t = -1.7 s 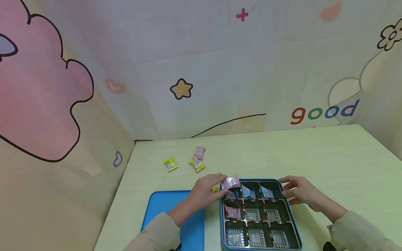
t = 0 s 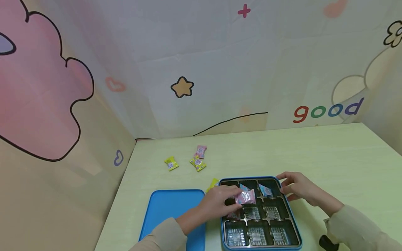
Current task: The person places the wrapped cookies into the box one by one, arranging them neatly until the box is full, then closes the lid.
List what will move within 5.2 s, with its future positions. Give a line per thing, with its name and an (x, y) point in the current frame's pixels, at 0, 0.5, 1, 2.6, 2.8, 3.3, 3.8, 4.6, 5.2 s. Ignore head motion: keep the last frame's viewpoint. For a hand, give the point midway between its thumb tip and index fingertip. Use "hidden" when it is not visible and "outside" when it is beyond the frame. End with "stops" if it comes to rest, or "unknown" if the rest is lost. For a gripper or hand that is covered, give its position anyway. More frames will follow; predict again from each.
pink wrapped cookie: (246, 197) (248, 202) (250, 205) (252, 212) stops
left hand: (242, 193) (244, 198) (246, 201) (249, 203) (249, 202) (243, 191) (233, 179) (223, 169) (217, 164)

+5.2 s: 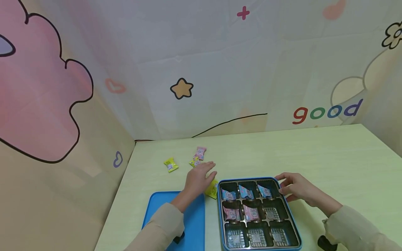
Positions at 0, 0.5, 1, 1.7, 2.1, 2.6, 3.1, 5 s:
left hand: (217, 165) (213, 161) (210, 160) (206, 157) (206, 157) (205, 154) (205, 154) (211, 153)

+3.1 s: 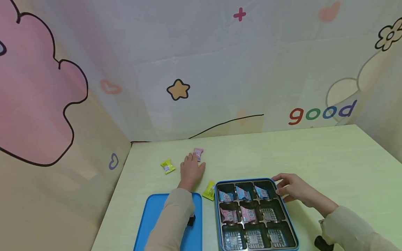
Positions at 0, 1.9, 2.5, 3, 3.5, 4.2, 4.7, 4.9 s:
pink wrapped cookie: (198, 153) (200, 153) (204, 154) (208, 157) stops
left hand: (202, 155) (208, 154) (209, 157) (210, 160) (207, 157) (208, 160) stops

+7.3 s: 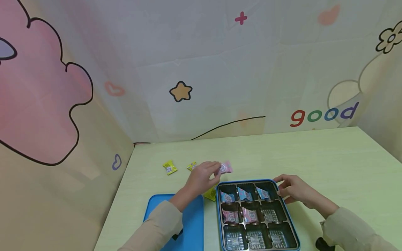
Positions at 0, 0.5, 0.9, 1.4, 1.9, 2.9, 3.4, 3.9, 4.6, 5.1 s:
pink wrapped cookie: (224, 168) (229, 173) (234, 178) (242, 186) (249, 192) (262, 205) (266, 208) (269, 208) (273, 210) (272, 215)
left hand: (222, 167) (226, 170) (230, 175) (237, 182) (244, 188) (256, 200) (261, 204) (264, 205) (266, 208) (268, 209)

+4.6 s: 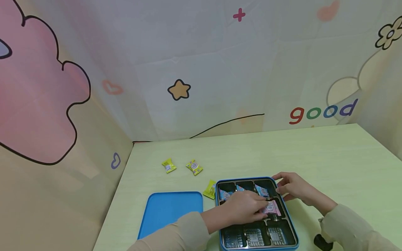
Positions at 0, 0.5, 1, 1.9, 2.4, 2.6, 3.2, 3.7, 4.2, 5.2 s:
left hand: (265, 205) (267, 207) (266, 206) (255, 194) (245, 185) (238, 180) (224, 170) (213, 166) (206, 164) (203, 165)

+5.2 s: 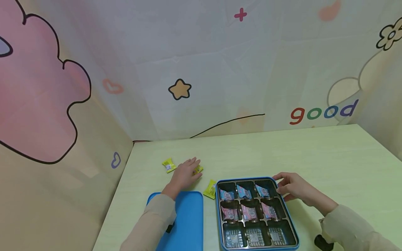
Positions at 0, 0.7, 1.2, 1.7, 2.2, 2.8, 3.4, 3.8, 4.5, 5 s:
yellow wrapped cookie: (197, 168) (198, 165) (199, 164) (198, 164) (200, 164) (203, 164) (209, 165) (215, 167) (220, 173) (223, 178)
left hand: (203, 165) (199, 164) (199, 165) (198, 164) (199, 163) (203, 164) (209, 165) (213, 167) (217, 172) (219, 176)

